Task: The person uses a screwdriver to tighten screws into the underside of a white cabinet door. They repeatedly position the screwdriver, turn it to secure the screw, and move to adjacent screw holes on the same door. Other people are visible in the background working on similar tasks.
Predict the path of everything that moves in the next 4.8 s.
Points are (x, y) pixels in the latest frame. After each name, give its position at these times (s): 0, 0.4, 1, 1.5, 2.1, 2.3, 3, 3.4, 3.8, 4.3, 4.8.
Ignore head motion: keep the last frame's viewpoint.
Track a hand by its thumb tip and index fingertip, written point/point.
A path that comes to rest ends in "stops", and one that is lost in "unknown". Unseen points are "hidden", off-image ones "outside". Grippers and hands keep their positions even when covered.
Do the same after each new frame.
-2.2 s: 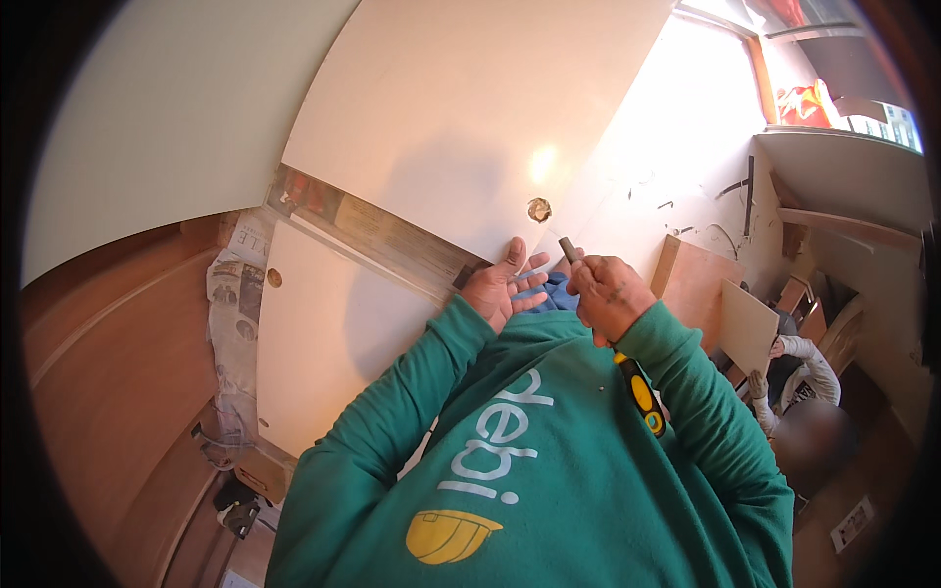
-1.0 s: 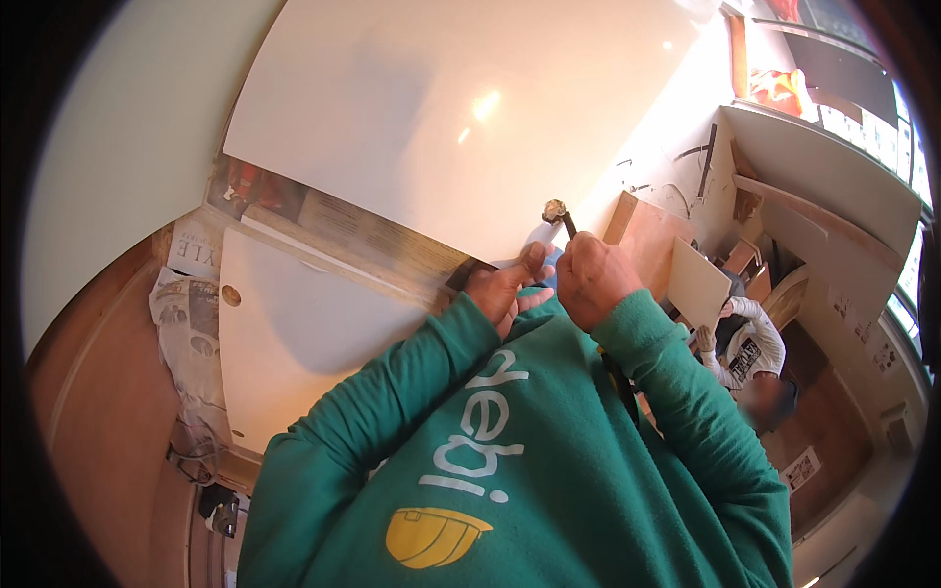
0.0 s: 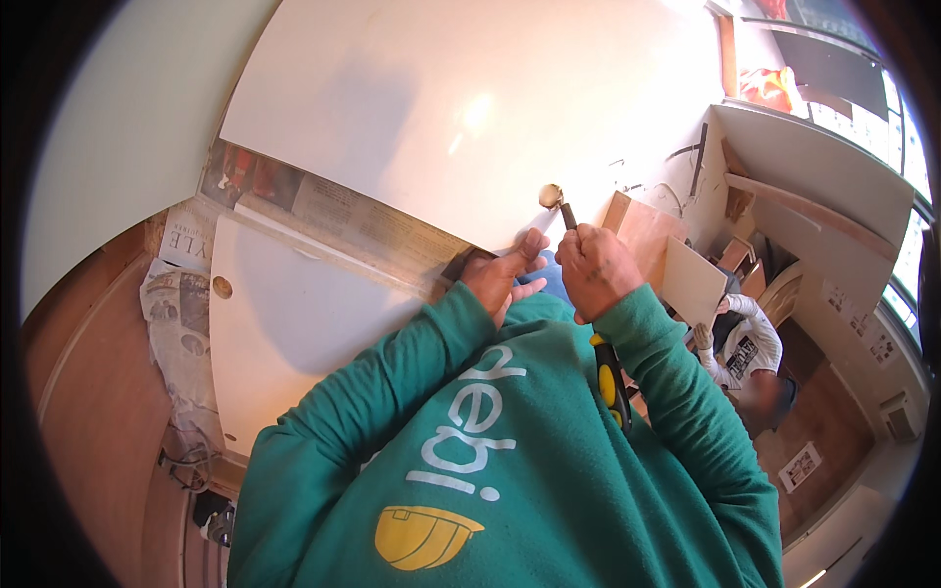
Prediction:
metal hand tool with black and yellow handle: (593, 306) (576, 305) (589, 306) (567, 303) (584, 311) (592, 312) (590, 313) (587, 313) (565, 307) (602, 297) (600, 309)
large white cabinet door with hinge holes: (470, 81) (471, 85) (474, 73) (473, 77) (477, 69) (474, 73) (466, 81) (468, 82) (476, 75) (494, 9) (477, 34)
left hand: (532, 232)/(542, 240) (534, 230)/(543, 241) (536, 234)/(543, 239) (537, 233)/(544, 239) (533, 234)/(543, 236) (533, 235)/(541, 238) (536, 236)/(542, 245) (537, 235)/(545, 244) (541, 240)/(544, 239) (516, 226)/(525, 220) (522, 221)/(535, 221)
right hand: (556, 266)/(567, 258) (556, 290)/(557, 259) (558, 292)/(564, 261) (516, 298)/(530, 267) (561, 312)/(569, 268) (561, 270)/(564, 260) (562, 259)/(565, 261) (560, 296)/(561, 265) (551, 236)/(534, 254) (573, 243)/(564, 245) (576, 234)/(559, 267)

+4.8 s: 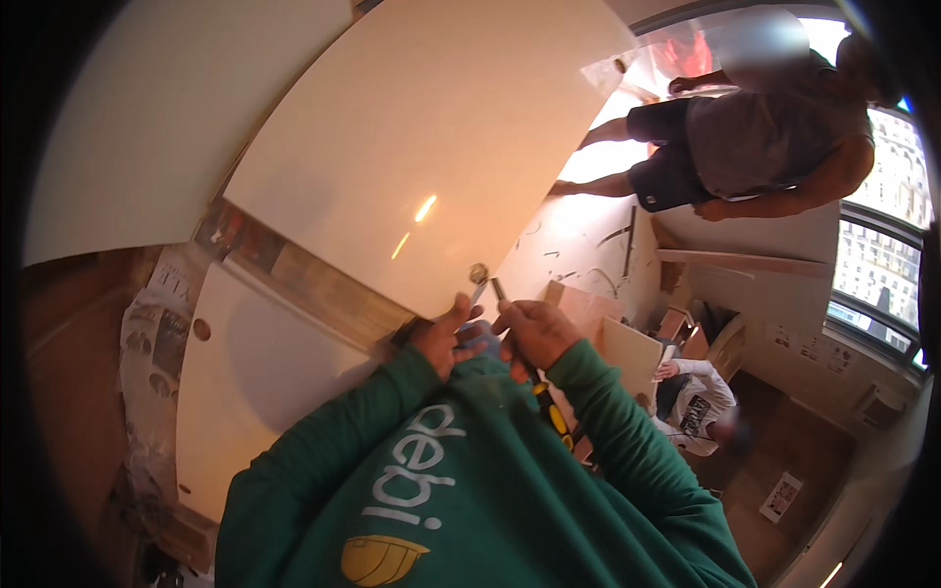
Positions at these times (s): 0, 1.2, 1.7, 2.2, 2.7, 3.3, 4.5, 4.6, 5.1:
metal hand tool with black and yellow handle: (531, 365) (531, 369) (531, 361) (512, 365) (548, 362) (513, 346) (526, 342) (527, 343) (540, 361)
large white cabinet door with hinge holes: (429, 140) (424, 172) (424, 171) (421, 173) (428, 167) (430, 180) stops
right hand: (505, 302)/(494, 334) (509, 354)/(505, 333) (503, 336)/(502, 317) (487, 336)/(483, 324) (517, 308)/(511, 336) (490, 309)/(487, 327) (505, 314)/(503, 321) (505, 316)/(503, 320) (508, 306)/(511, 333)

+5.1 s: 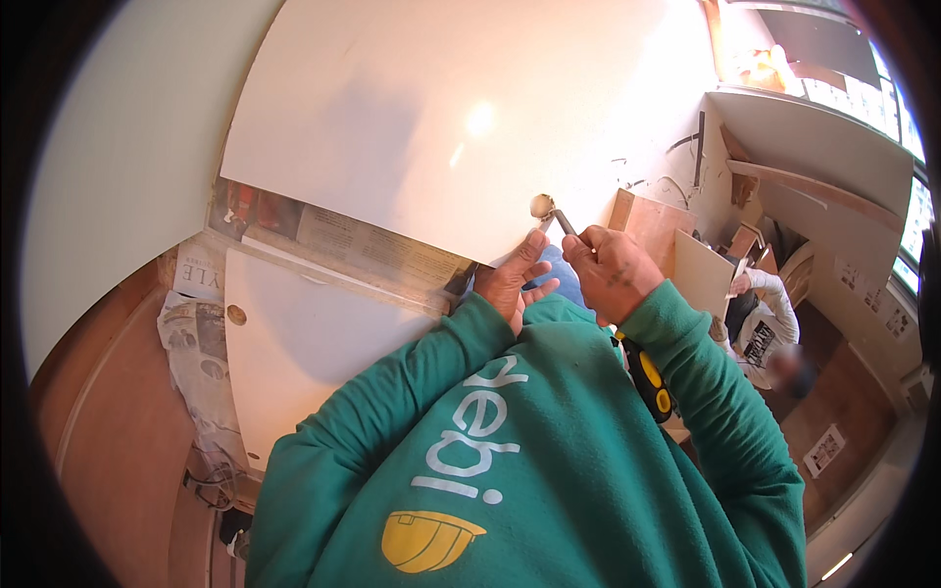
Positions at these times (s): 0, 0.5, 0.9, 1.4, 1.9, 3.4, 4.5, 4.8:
metal hand tool with black and yellow handle: (610, 309) (598, 311) (548, 311) (690, 284) (712, 168) (441, 123) (424, 107) (439, 112)
large white cabinet door with hinge holes: (459, 97) (449, 99) (448, 102) (475, 91) (496, 35) stops
left hand: (537, 233)/(539, 232) (545, 244)/(541, 239) (540, 268)/(548, 257) (532, 242)/(533, 240) (536, 275)/(506, 289) (512, 165)/(490, 190) (489, 168)/(478, 174) (472, 176)/(470, 188)
right hand: (573, 244)/(578, 273) (561, 270)/(570, 271) (522, 253)/(522, 263) (655, 200)/(638, 228) (669, 133)/(665, 139) (482, 164)/(464, 172) (469, 156)/(441, 147) (475, 158)/(453, 155)

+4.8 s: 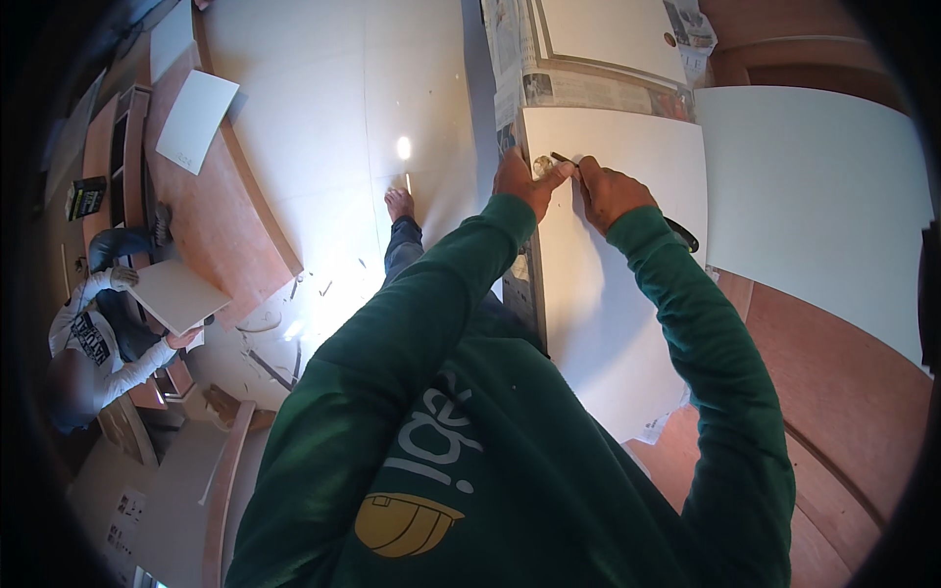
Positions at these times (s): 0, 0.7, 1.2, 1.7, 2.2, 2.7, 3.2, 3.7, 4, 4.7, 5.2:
metal hand tool with black and yellow handle: (628, 197) (627, 205) (629, 206) (626, 218) (620, 218) (614, 218) (615, 220) (605, 219) (604, 224) (639, 158) (654, 215)
left hand: (564, 167)/(539, 158) (561, 172)/(545, 161) (559, 172)/(540, 158) (560, 173)/(544, 155) (564, 174)/(541, 153) (560, 182)/(546, 154) (561, 190)/(547, 167) (549, 200)/(546, 174) (557, 197)/(550, 179) (560, 190)/(526, 160) (536, 180)/(519, 142)
right hand: (583, 180)/(591, 175) (587, 186)/(590, 180) (583, 185)/(589, 181) (584, 193)/(593, 191) (581, 193)/(588, 190) (579, 199)/(589, 195) (575, 202)/(589, 203) (569, 204)/(582, 205) (560, 209)/(572, 212) (574, 176)/(590, 167) (589, 188)/(607, 200)

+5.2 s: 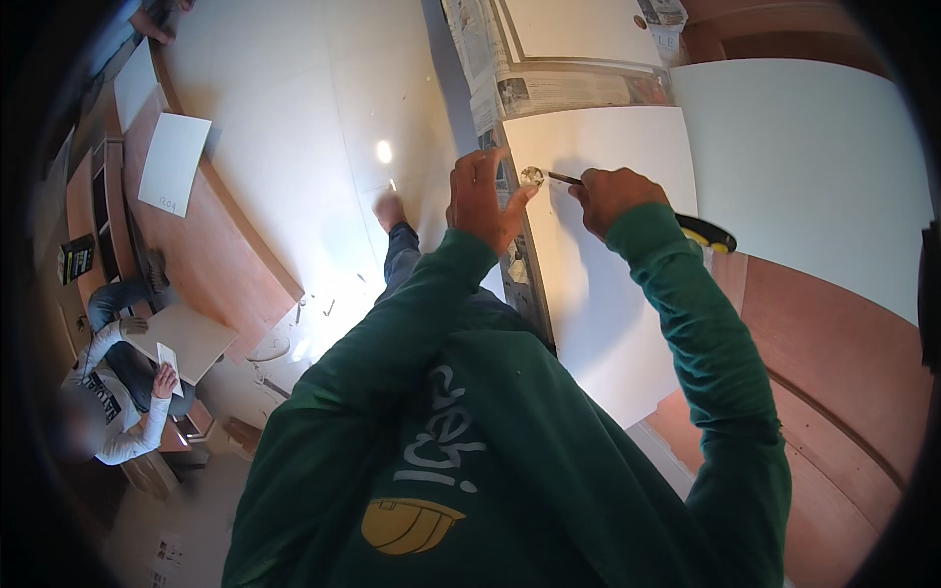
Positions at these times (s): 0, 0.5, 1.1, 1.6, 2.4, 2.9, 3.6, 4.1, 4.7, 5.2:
metal hand tool with black and yellow handle: (645, 209) (620, 317) (588, 375) (510, 407) (523, 369) (577, 326) (606, 217) (613, 200) (614, 201) (626, 244)
small white cigarette: hidden hidden (533, 125) (617, 230) (560, 173) hidden hidden hidden hidden hidden
left hand: (525, 186)/(503, 152) (526, 176)/(519, 175) (567, 134)/(556, 134) (601, 245)/(626, 257) (519, 170)/(518, 175) (510, 176)/(524, 158) (507, 197)/(494, 162) (509, 196)/(495, 161) (518, 185)/(517, 179) (526, 187)/(517, 175)
right hand: (578, 189)/(597, 198) (597, 283)/(607, 298) (583, 345)/(581, 356) (520, 379)/(511, 382) (529, 336)/(528, 336) (568, 298)/(567, 294) (558, 197)/(558, 207) (575, 208)/(573, 204) (578, 216)/(575, 207) (589, 222)/(592, 225)

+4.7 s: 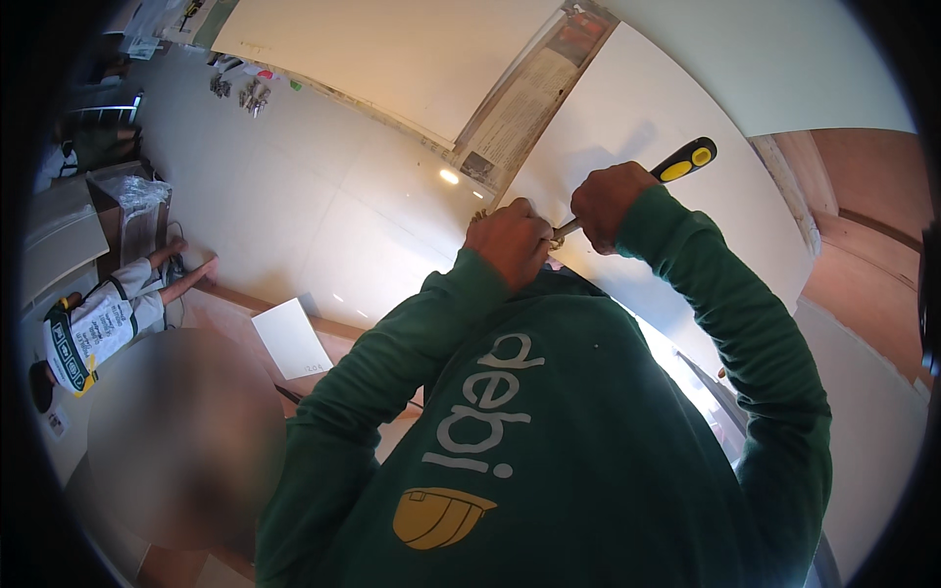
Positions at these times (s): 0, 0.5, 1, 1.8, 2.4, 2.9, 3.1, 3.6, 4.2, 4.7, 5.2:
metal hand tool with black and yellow handle: (635, 191) (671, 226) (690, 383) (630, 438) (666, 392) (627, 422) (612, 413) (591, 363) (570, 336) (608, 329) (583, 340)
small white cigarette: hidden hidden (595, 229) (598, 257) (604, 369) (520, 257) (505, 238) (484, 212) hidden hidden hidden
left hand: (547, 243)/(542, 236) (555, 234)/(541, 228) (595, 230)/(587, 222) (848, 356)/(847, 337) (636, 360)/(729, 239) unknown
right hand: (612, 234)/(605, 224) (625, 232)/(630, 229) (686, 360)/(683, 365) (631, 425)/(624, 426) (669, 375)/(674, 367) (651, 400)/(666, 380) (630, 389)/(653, 362) (585, 334)/(590, 301) (559, 294)/(563, 277) (578, 292)/(572, 271) (566, 288)/(562, 280)

